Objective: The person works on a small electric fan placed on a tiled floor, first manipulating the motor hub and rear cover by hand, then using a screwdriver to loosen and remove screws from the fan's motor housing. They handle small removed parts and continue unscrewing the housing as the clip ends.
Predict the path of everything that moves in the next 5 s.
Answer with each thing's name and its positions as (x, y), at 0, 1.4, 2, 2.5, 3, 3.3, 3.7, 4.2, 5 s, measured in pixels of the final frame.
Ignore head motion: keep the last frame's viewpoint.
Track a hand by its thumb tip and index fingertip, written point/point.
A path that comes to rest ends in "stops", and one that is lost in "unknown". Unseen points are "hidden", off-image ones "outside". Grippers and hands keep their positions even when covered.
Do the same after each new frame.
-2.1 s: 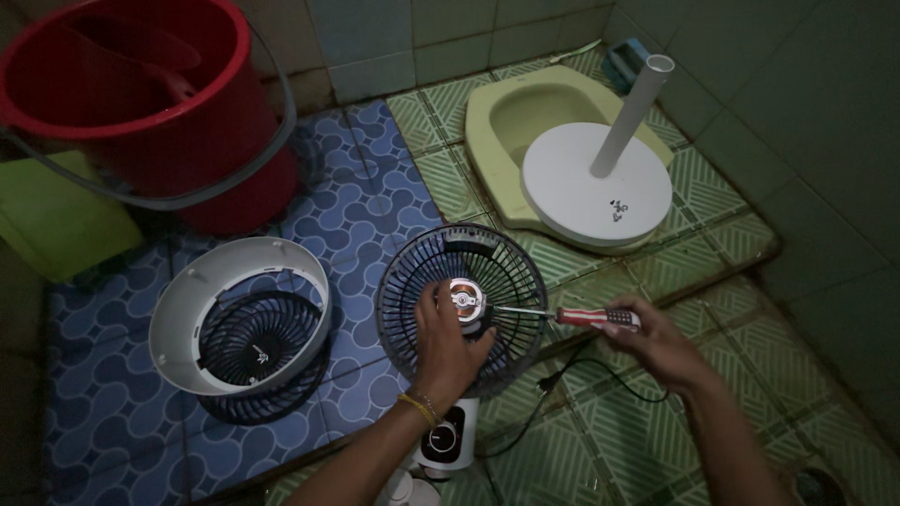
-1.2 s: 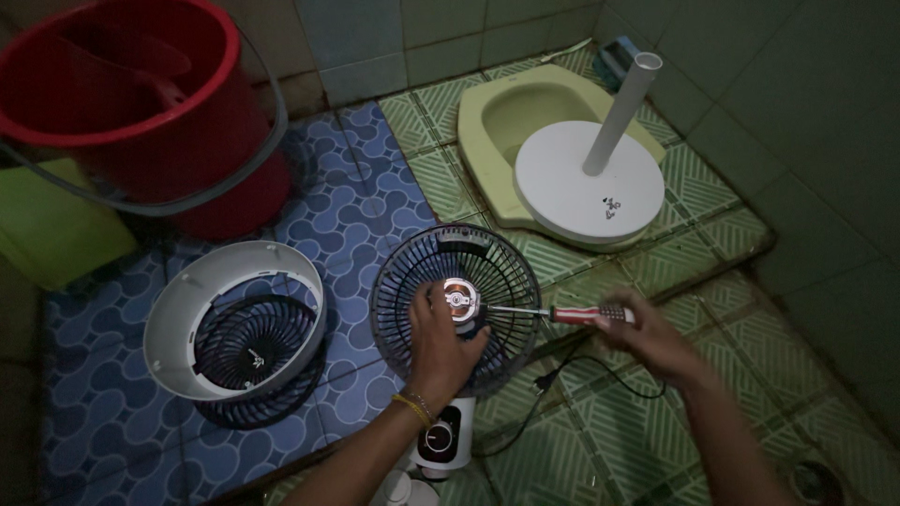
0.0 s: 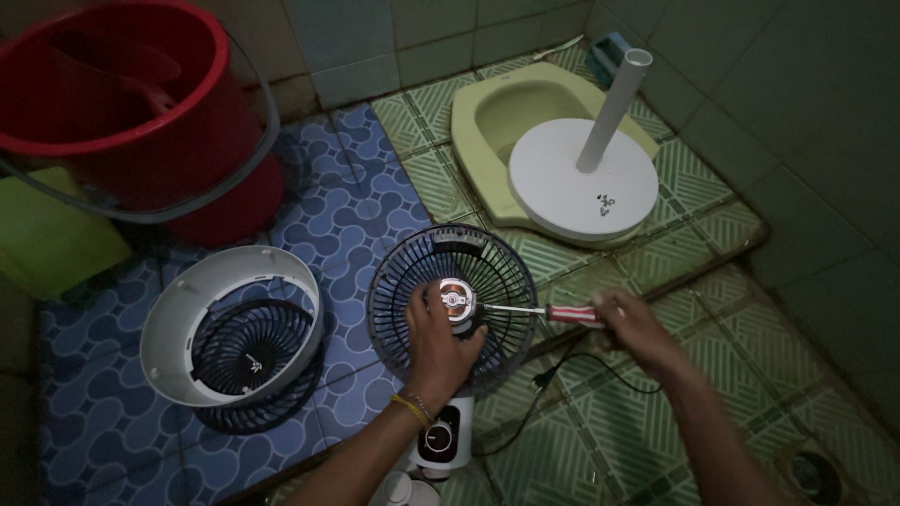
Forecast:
left hand: (481, 330)/(439, 280) (486, 333)/(416, 279) (484, 331)/(422, 287) (482, 334)/(421, 286) (481, 333)/(422, 286) (482, 333)/(422, 286) (481, 333)/(422, 285) (477, 332)/(417, 285) (475, 332)/(414, 285)
right hand: (595, 298)/(594, 312) (593, 320)/(593, 298) (594, 307)/(588, 301) (593, 308)/(590, 301) (595, 319)/(592, 306) (592, 304)/(589, 302) (593, 307)/(587, 308) (586, 330)/(586, 308) (591, 315)/(582, 313)

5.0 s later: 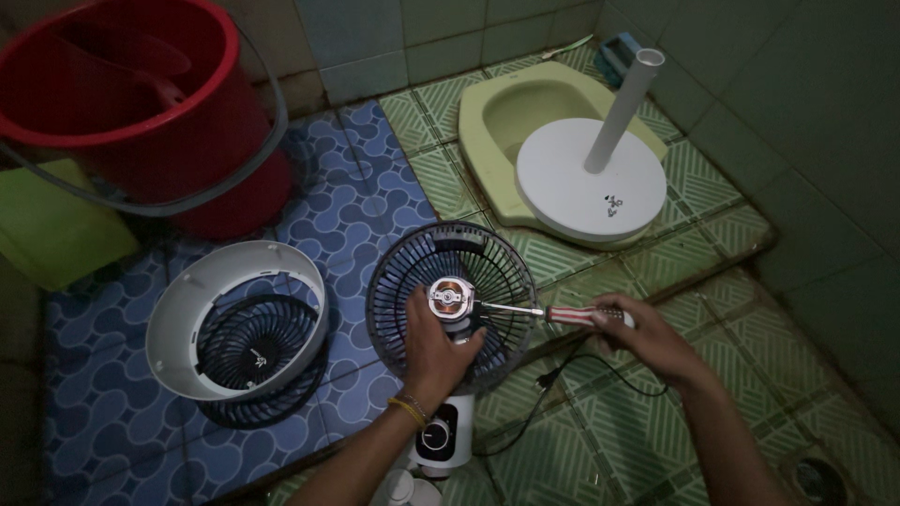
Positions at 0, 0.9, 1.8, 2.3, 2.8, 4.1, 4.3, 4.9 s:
red and white screwdriver handle: (586, 318) (567, 325) (578, 383) (588, 412) (586, 409) (522, 399) (534, 395) (526, 408)
metal screwdriver shaft: (510, 308) (507, 309) (578, 300) (597, 325) (599, 321) (601, 403) (625, 396) (568, 342)
left hand: (482, 332)/(421, 283) (483, 331)/(420, 283) (492, 335)/(426, 278) (491, 347)/(437, 278) (549, 432)/(528, 364) (530, 424)/(526, 374) (534, 425)/(537, 380) (546, 436)/(541, 387)
right hand: (598, 316)/(589, 314) (537, 327)/(535, 313) (588, 323)/(567, 319) (610, 356)/(581, 355) (613, 354)/(574, 349) (569, 415)/(566, 393) (585, 417)/(582, 385) (556, 376)/(546, 367)

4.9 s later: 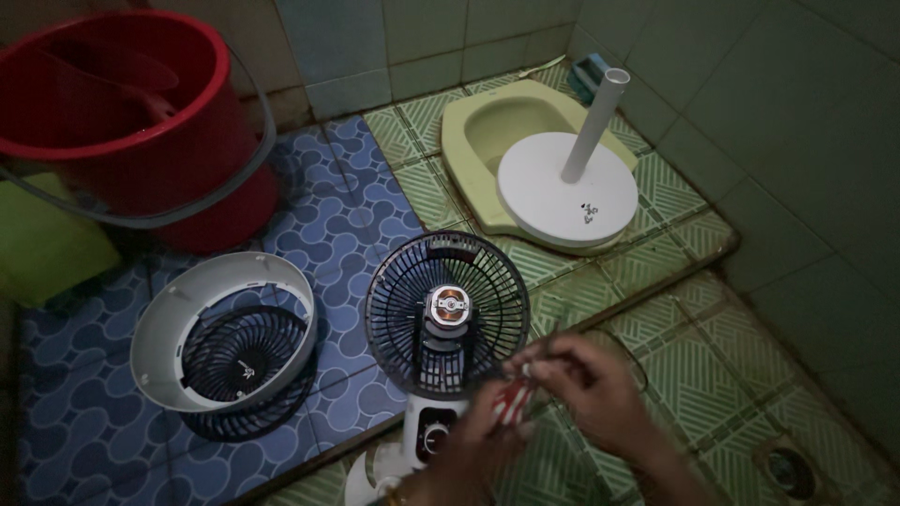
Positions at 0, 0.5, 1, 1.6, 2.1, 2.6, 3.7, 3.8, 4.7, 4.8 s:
red and white screwdriver handle: (512, 401) (579, 347) (563, 328) (557, 323) (552, 322) (555, 321) (545, 314) stops
metal screwdriver shaft: (548, 337) (531, 307) (509, 316) (504, 312) stops
left hand: (531, 426)/(526, 382) (475, 352)/(433, 305) (476, 334)/(423, 285) (473, 334)/(422, 285) (473, 333)/(423, 285) (470, 332)/(419, 285) stops
right hand: (539, 368)/(529, 360) (570, 354)/(564, 326) (561, 338)/(552, 318) (555, 333)/(544, 312) stops

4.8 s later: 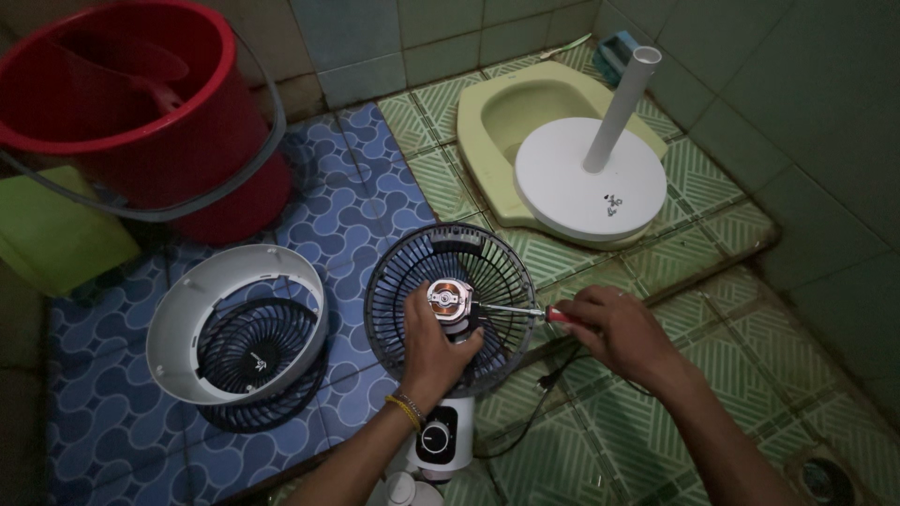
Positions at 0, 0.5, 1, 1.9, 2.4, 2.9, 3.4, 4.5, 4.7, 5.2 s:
red and white screwdriver handle: (562, 318) (575, 323) (572, 315) (551, 319) (542, 314) (539, 312) (558, 320) (569, 307) (574, 310) (545, 324)
right hand: (572, 332)/(558, 308) (584, 339)/(562, 306) (581, 311)/(572, 303) (533, 331)/(529, 312) (530, 322)/(532, 310) (529, 320)/(528, 305) (546, 322)/(542, 297) (581, 310)/(571, 303) (570, 294)/(574, 303) (537, 333)/(534, 316)

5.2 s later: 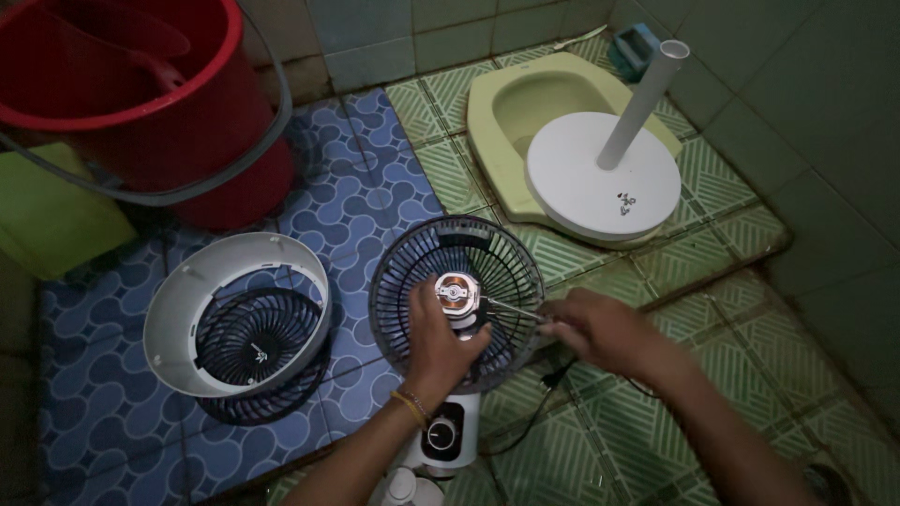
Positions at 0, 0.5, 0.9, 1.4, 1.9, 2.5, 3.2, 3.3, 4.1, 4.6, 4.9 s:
red and white screwdriver handle: (558, 326) (630, 383) (625, 412) (605, 424) (563, 407) (510, 409) (501, 414) (499, 409) (496, 412) (501, 415) (481, 405)
metal screwdriver shaft: (513, 308) (587, 307) (611, 312) (635, 355) (620, 329) (623, 336) (586, 353) (583, 342) (624, 375) (617, 383) (664, 367)
left hand: (486, 327)/(434, 275) (489, 329)/(434, 274) (489, 333)/(429, 274) (538, 385)/(487, 304) (573, 449)/(559, 364) (531, 428)/(525, 406) (556, 423)/(551, 409) (555, 421)/(550, 405) (552, 417)/(551, 389) (559, 421)/(554, 404) (538, 414)/(536, 391)
right hand: (549, 335)/(546, 317) (602, 323)/(595, 325) (633, 345)/(601, 351) (646, 390)/(609, 378) (615, 360)/(587, 348) (630, 350)/(598, 337) (584, 377)/(558, 362) (575, 377)/(547, 364) (590, 393)/(577, 374) (593, 398)/(574, 384) (655, 376)/(630, 367)

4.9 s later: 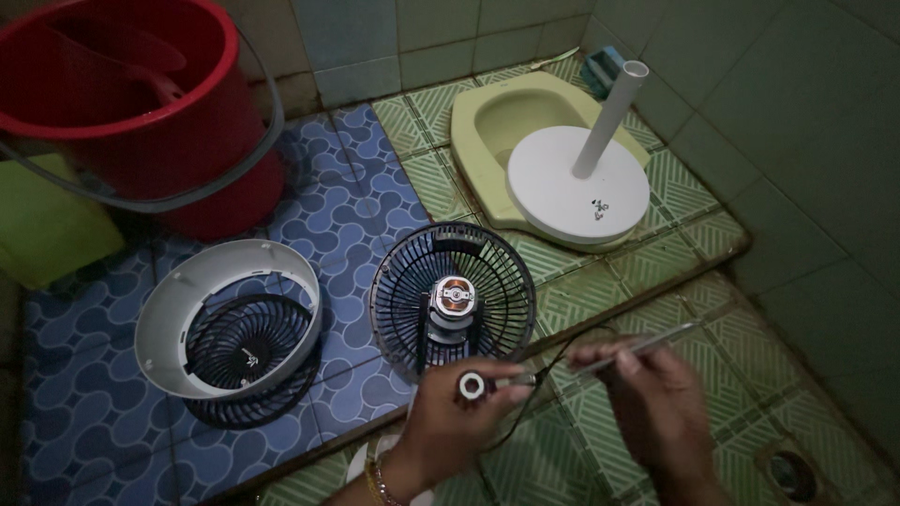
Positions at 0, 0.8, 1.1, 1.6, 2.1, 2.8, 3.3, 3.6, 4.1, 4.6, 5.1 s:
red and white screwdriver handle: (470, 391) (481, 397) (471, 387) (492, 414) (496, 403) (498, 406) (500, 411) (502, 403) (474, 401) (481, 423) (484, 421)
metal screwdriver shaft: (634, 349) (588, 363) (597, 373) (603, 373) (595, 436) (595, 438) (600, 439) (597, 428) (605, 409) (575, 405) hidden
small metal screwdriver bit: (522, 379) (531, 386) (526, 388) (545, 383) (529, 404) (528, 410) (531, 415) (543, 407) (535, 390) (526, 400) hidden
left hand: (523, 395)/(521, 376) (528, 404)/(507, 389) (527, 403)/(517, 387) (524, 401)/(522, 386) (498, 397)/(510, 365) (507, 414)/(517, 384) (512, 415)/(525, 385) (508, 412)/(527, 385) (509, 393)/(509, 377) (512, 405)/(511, 397) (515, 415)/(513, 392)
right hand: (627, 356)/(604, 350) (547, 394)/(543, 382) (551, 403)/(551, 384) (554, 399)/(553, 378) (539, 425)/(539, 404) (541, 429)/(530, 405) (540, 434)/(533, 407) (539, 423)/(540, 397) (556, 409)/(547, 394) (529, 415)/(524, 392) (537, 467)/(526, 439)

